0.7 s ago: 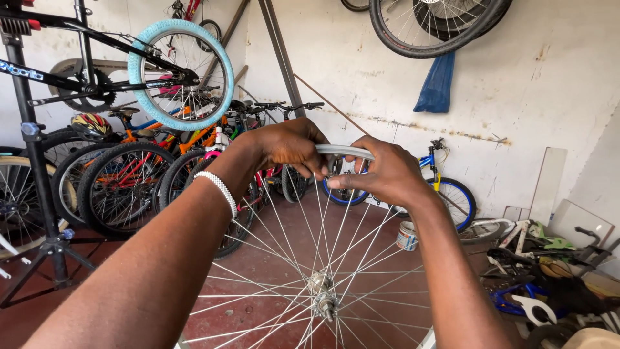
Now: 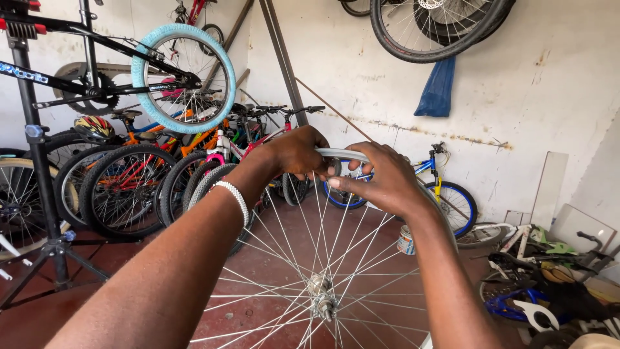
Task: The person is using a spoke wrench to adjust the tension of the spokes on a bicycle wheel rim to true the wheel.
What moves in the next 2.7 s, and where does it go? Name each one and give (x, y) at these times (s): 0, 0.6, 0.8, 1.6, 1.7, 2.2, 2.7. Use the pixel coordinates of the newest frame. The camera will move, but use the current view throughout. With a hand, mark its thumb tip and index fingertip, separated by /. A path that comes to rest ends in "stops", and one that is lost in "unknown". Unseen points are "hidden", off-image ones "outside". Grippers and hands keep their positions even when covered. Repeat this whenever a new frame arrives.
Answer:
round metal spoke wrench: (332, 168) (334, 167) (334, 166) (308, 176) stops
left hand: (332, 172)/(328, 156) (325, 178)/(328, 156) (327, 176)/(327, 156) (303, 155)/(304, 150) (303, 156)/(304, 152) (306, 161)/(306, 153) (303, 156)/(307, 149)
right hand: (334, 188)/(345, 156) (330, 178)/(359, 143) (328, 177)/(345, 164) (319, 174)/(316, 178) (315, 176)/(313, 179) (296, 181)/(320, 171) (297, 173)/(300, 189)

